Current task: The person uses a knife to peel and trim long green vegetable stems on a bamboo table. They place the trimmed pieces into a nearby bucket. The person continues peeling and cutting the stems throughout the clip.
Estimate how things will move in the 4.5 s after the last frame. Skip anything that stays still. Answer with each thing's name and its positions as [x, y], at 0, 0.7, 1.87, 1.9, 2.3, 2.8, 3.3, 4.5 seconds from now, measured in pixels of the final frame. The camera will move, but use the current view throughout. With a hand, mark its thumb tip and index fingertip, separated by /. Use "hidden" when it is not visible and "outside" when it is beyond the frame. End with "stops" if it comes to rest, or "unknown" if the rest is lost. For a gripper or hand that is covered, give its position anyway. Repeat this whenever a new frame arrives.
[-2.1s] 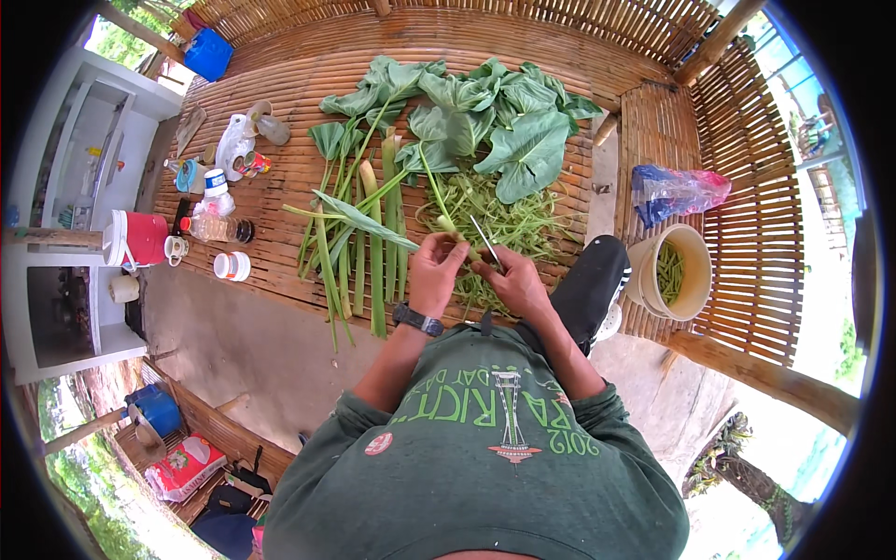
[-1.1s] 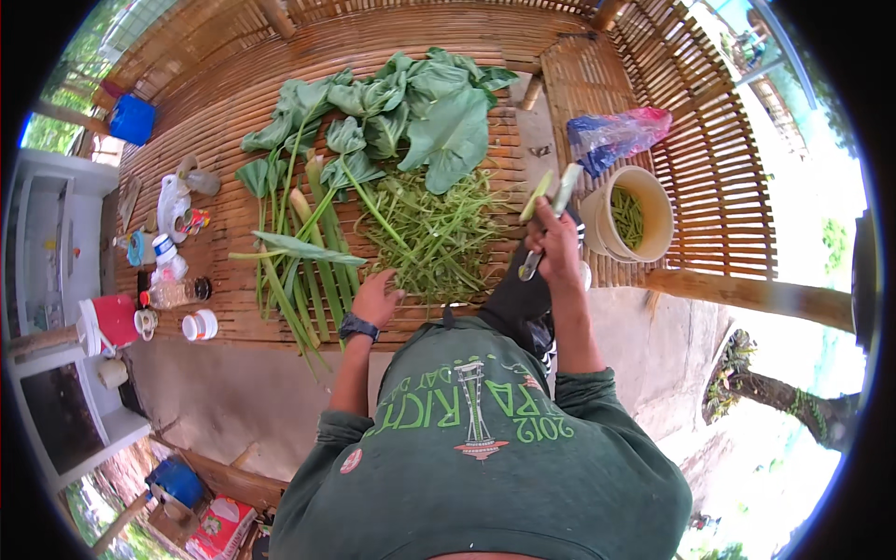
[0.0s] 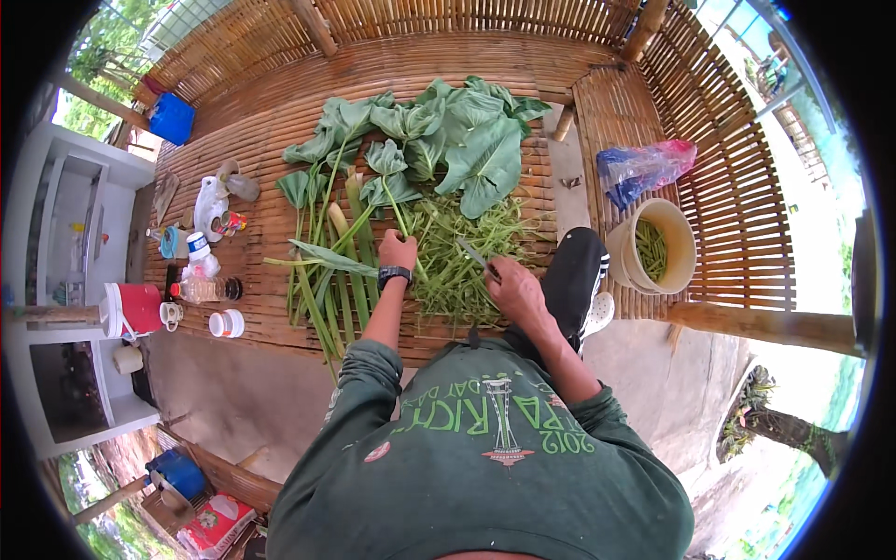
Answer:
kitchen knife: [479, 259] [452, 123] [410, 282] [410, 282] [446, 241] [451, 237] [454, 235] [458, 250]
long green taro stem: [398, 214] [375, 155] [387, 218] [388, 220] [394, 225] [408, 243] [445, 253] [429, 250]
left hand: [408, 235]/[397, 234] [376, 198]/[370, 193] [388, 211]/[395, 214] [387, 212]/[394, 214] [397, 227]/[395, 217] [407, 239]/[401, 234] [453, 251]/[448, 226] [424, 254]/[424, 239]
right hand: [490, 272]/[496, 267] [456, 144]/[456, 137] [420, 299]/[418, 260] [419, 301]/[417, 261] [452, 262]/[453, 237] [457, 257]/[466, 227] [464, 257]/[466, 233] [475, 238]/[460, 262]

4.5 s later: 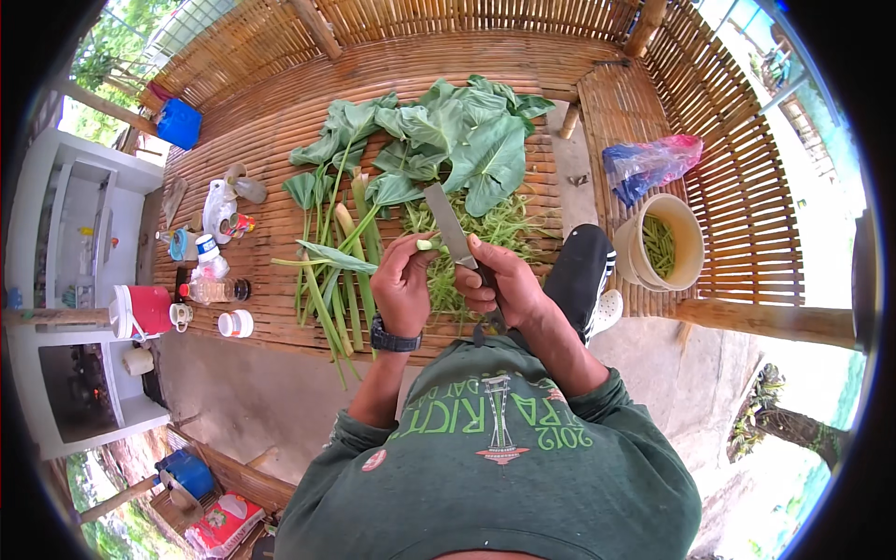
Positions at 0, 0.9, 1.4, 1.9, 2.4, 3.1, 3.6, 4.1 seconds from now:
kitchen knife: [459, 246] [478, 240] [412, 270] [427, 253] [501, 211] [501, 240] [495, 218] [429, 242]
long green taro stem: [428, 246] [314, 222] [387, 211] [423, 214] [383, 229] [316, 233] [347, 243] [355, 243]
left hand: [426, 252]/[426, 236] [302, 243]/[289, 229] [400, 249]/[388, 234] [404, 254]/[397, 243] [324, 251]/[319, 246] [249, 267]/[242, 256] [281, 252]/[272, 233] [302, 250]/[296, 232]
right hand: [477, 235]/[462, 259] [485, 252]/[503, 229] [424, 289]/[421, 233] [446, 252]/[416, 256] [512, 205]/[503, 223] [497, 243]/[499, 233] [482, 232]/[487, 233] [422, 265]/[422, 255]

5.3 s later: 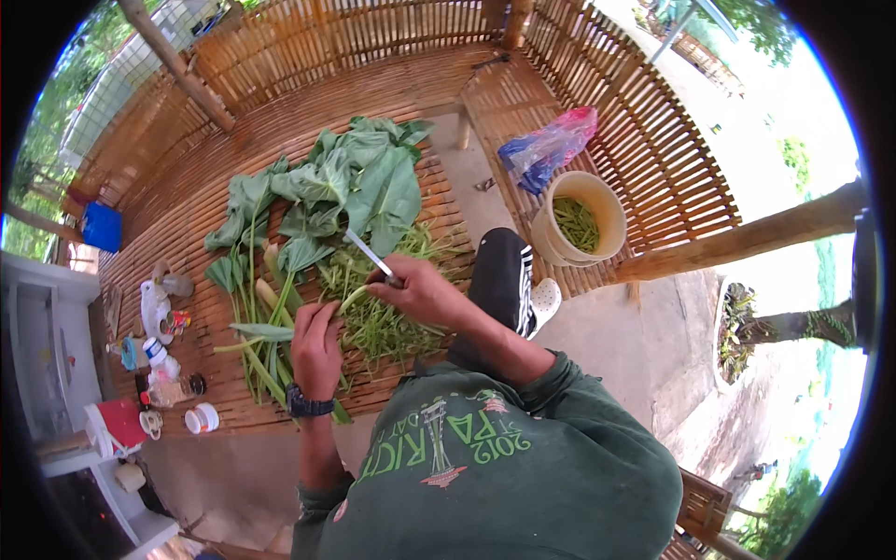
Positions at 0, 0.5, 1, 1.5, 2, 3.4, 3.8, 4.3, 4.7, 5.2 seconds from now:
kitchen knife: [377, 260] [404, 240] [476, 206] [601, 183] [380, 266] [390, 274] [346, 309] [394, 273] [391, 282] [390, 285]
long green taro stem: [353, 295] [357, 293] [327, 296] [342, 292] [354, 293] [298, 318] [319, 310] [326, 313] [355, 302] [354, 300]
left hand: [333, 321]/[334, 306] [344, 314]/[340, 301] [318, 317]/[315, 307] [335, 315]/[334, 307] [350, 314]/[345, 303] [281, 318]/[276, 310] [323, 314]/[317, 306] [337, 320]/[330, 311] [365, 315]/[359, 305] [356, 309]/[349, 303]
right hand: [372, 290]/[374, 281] [382, 255]/[377, 259] [462, 196]/[451, 198] [592, 194]/[599, 190] [369, 283]/[373, 271] [401, 283]/[403, 278] [350, 320]/[356, 314] [376, 285]/[373, 285] [373, 295]/[366, 286] [373, 305]/[371, 291]

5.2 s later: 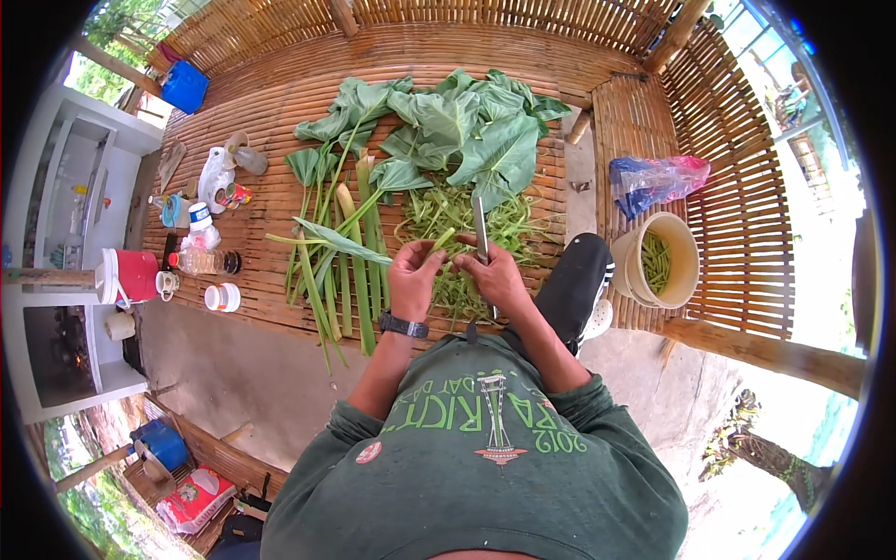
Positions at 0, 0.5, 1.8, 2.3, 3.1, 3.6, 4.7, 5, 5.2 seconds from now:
kitchen knife: [482, 242] [511, 235] [564, 231] [418, 186] [460, 145] hidden [379, 295] stops
long green taro stem: [441, 242] [467, 251] hidden hidden hidden hidden hidden hidden hidden
slender green taro stem: [293, 239] [293, 239] [300, 235] [377, 179] [409, 149] [299, 226] [342, 260] [338, 265] [341, 258]
rolled pale green taro leaf: [344, 242] [344, 242] [353, 242] [425, 126] [466, 100] [494, 159] [475, 118] stops
left hand: [439, 252]/[433, 244] [457, 267]/[453, 256] [325, 242]/[322, 231] [387, 180]/[381, 175] [416, 156]/[412, 150] [269, 206]/[274, 202] [336, 239]/[358, 227] [332, 242]/[354, 228] [339, 242]/[362, 229]
right hand: [459, 255]/[459, 240] [493, 239]/[487, 241] [555, 236]/[558, 223] [416, 203]/[419, 205] [437, 141]/[445, 153] [497, 173]/[511, 173] [400, 304]/[385, 273] [398, 312]/[381, 284] [399, 311]/[385, 286]

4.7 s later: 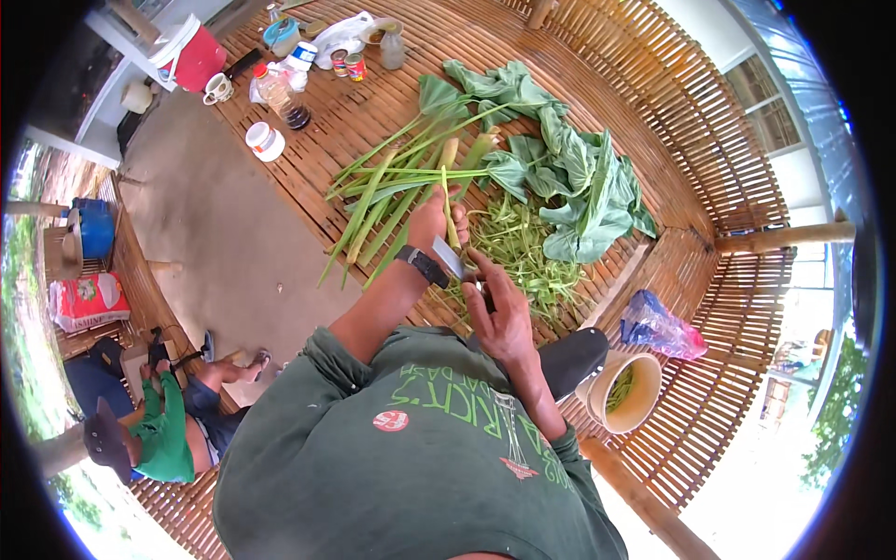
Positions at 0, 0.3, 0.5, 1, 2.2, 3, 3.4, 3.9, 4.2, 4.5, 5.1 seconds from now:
kitchen knife: [456, 265] [455, 267] [454, 266] [614, 253] [515, 262] [520, 271] [484, 281] [506, 271] [621, 270] [598, 290] [487, 285]
slender green taro stem: [448, 210] [446, 211] [455, 208] [459, 221] [494, 232] [482, 233] [484, 236] [500, 238] [497, 252] [484, 243] [492, 236]
left hand: [436, 182]/[458, 188] [435, 183]/[458, 187] [444, 190]/[465, 194] [455, 203]/[474, 213] [496, 218]/[502, 218] [483, 210]/[493, 223] [483, 211]/[497, 223] [503, 220]/[513, 231] [496, 233]/[509, 250] [485, 223]/[501, 240] [491, 218]/[506, 230]
right hand: [470, 286]/[475, 251] [464, 292]/[469, 257] [465, 291]/[468, 261] [612, 263]/[589, 258] [523, 285]/[524, 260] [531, 294]/[548, 269] [491, 304]/[504, 269] [520, 284]/[504, 275] [619, 278]/[604, 275] [589, 292]/[589, 288] [492, 309]/[505, 274]

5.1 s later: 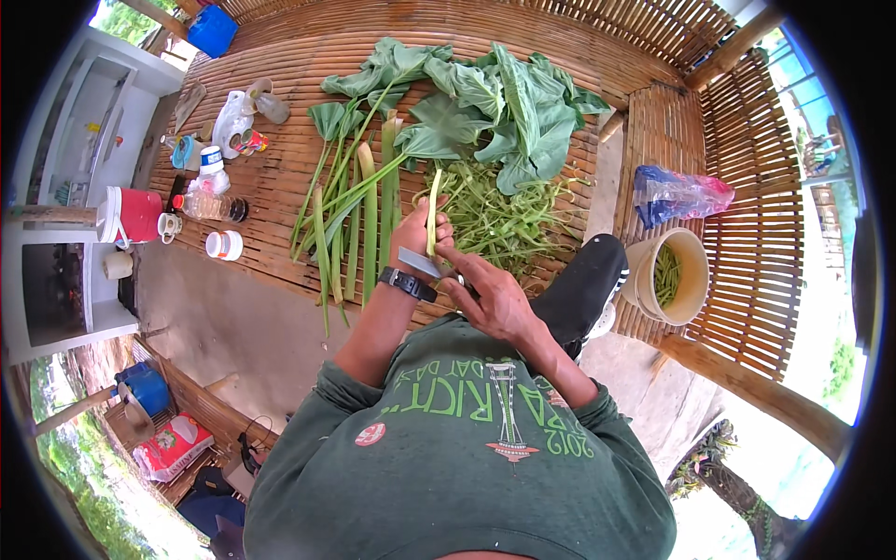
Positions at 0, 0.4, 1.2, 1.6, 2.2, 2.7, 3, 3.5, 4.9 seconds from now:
kitchen knife: [430, 266] [476, 216] [504, 207] [486, 219] [466, 238] [488, 219] [527, 211] [727, 269] [498, 236]
slender green taro stem: [433, 211] [441, 219] [435, 220] [462, 220] [449, 244] [450, 233] [450, 234] [434, 229] [467, 231]
left hand: [421, 197]/[443, 198] [432, 206]/[454, 208] [427, 209]/[442, 205] [451, 230]/[449, 223] [446, 252]/[442, 238] [446, 240]/[444, 228] [455, 241]/[450, 230] [438, 240]/[435, 228] [468, 239]/[466, 229]
right hand: [448, 285]/[442, 246] [494, 230]/[483, 230] [515, 223]/[515, 202] [486, 232]/[489, 213] [471, 250]/[474, 238] [474, 238]/[473, 229] [507, 210]/[496, 207] [716, 258]/[720, 266] [483, 254]/[486, 246]

